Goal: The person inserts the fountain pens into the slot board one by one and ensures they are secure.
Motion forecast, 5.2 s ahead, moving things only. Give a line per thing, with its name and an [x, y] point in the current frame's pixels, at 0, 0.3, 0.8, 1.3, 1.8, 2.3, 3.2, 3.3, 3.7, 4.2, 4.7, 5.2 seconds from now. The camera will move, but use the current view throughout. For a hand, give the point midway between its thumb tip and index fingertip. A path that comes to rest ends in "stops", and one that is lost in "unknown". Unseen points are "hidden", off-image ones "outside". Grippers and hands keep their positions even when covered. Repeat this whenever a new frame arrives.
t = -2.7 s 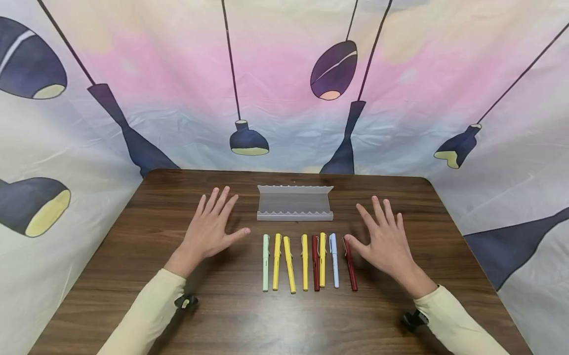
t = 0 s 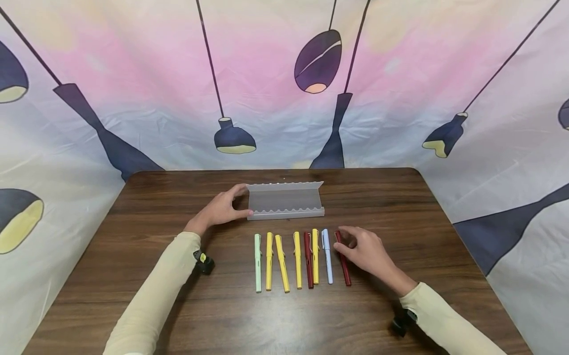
dark red fountain pen: [343, 259] [343, 259] [345, 260] [346, 261] [352, 251] [354, 240] [342, 203] [339, 200] [331, 189] [325, 182] [321, 189] [320, 190]
right hand: [330, 239] [329, 238] [327, 238] [332, 238] [340, 227] [343, 216] [336, 185] [333, 182] [326, 171] [321, 168] [316, 174] [315, 177]

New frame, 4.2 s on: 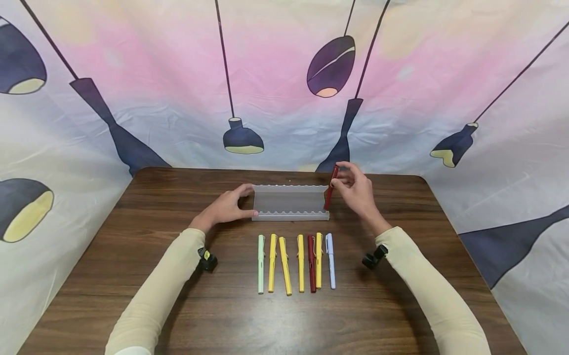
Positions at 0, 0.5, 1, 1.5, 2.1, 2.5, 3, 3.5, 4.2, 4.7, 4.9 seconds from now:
right hand: [328, 172] [323, 178] [321, 181] [320, 178] [322, 176] [328, 182] [327, 207] [323, 230] [321, 240] stops

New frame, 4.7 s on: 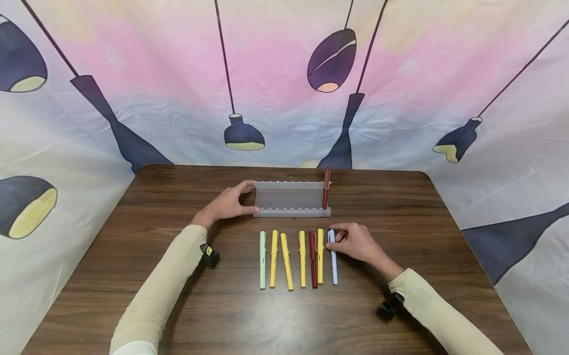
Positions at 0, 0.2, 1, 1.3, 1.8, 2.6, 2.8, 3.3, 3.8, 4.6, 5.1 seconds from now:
light blue fountain pen: [333, 256] [335, 257] [336, 257] [337, 256] [339, 246] [338, 217] [337, 210] [333, 194] [325, 186] [320, 192] [319, 192]
right hand: [322, 239] [322, 239] [325, 239] [327, 237] [329, 226] [331, 199] [331, 192] [328, 177] [321, 171] [315, 178] [312, 179]

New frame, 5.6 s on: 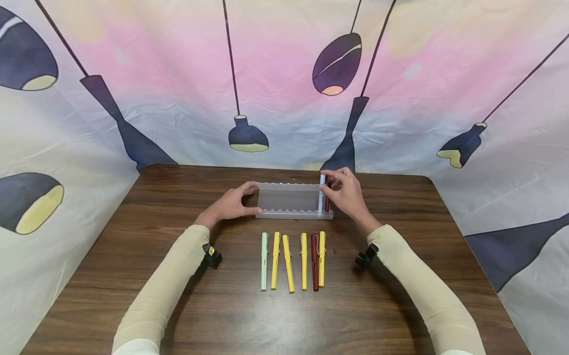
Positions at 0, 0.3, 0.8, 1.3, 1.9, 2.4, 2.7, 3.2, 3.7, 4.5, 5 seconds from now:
yellow fountain pen: [322, 258] [322, 258] [322, 258] [322, 258] [322, 258] [322, 258] [322, 260] [322, 259] [325, 259] [329, 249] [330, 231]
right hand: [313, 180] [314, 179] [319, 183] [322, 203] [318, 226] [315, 239] [314, 240] [313, 240] [314, 242] [320, 230] [322, 212]

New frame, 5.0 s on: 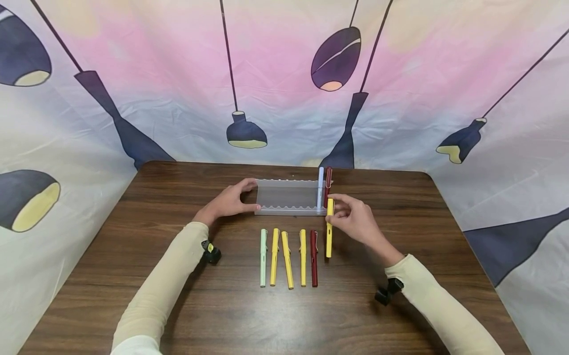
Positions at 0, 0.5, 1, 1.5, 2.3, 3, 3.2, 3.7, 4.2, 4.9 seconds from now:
yellow fountain pen: [329, 228] [325, 211] [321, 197] [317, 185] [314, 188] stops
right hand: [321, 208] [319, 191] [315, 176] [311, 166] [307, 172] [306, 174] [307, 174] [307, 173] [311, 177] [312, 209]

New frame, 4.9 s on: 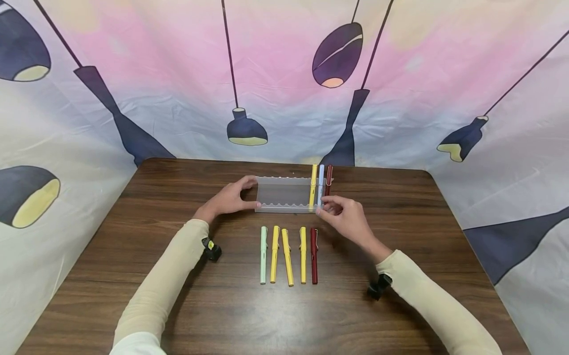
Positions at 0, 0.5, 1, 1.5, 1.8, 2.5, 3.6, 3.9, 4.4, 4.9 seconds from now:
dark red fountain pen: [314, 255] [314, 255] [314, 255] [315, 256] [314, 256] [318, 253] [317, 221] [315, 212] [312, 196] [310, 184]
right hand: [312, 206] [307, 227] [305, 233] [304, 236] [303, 236] [306, 231] [308, 197] [306, 190] [305, 176] [305, 167]

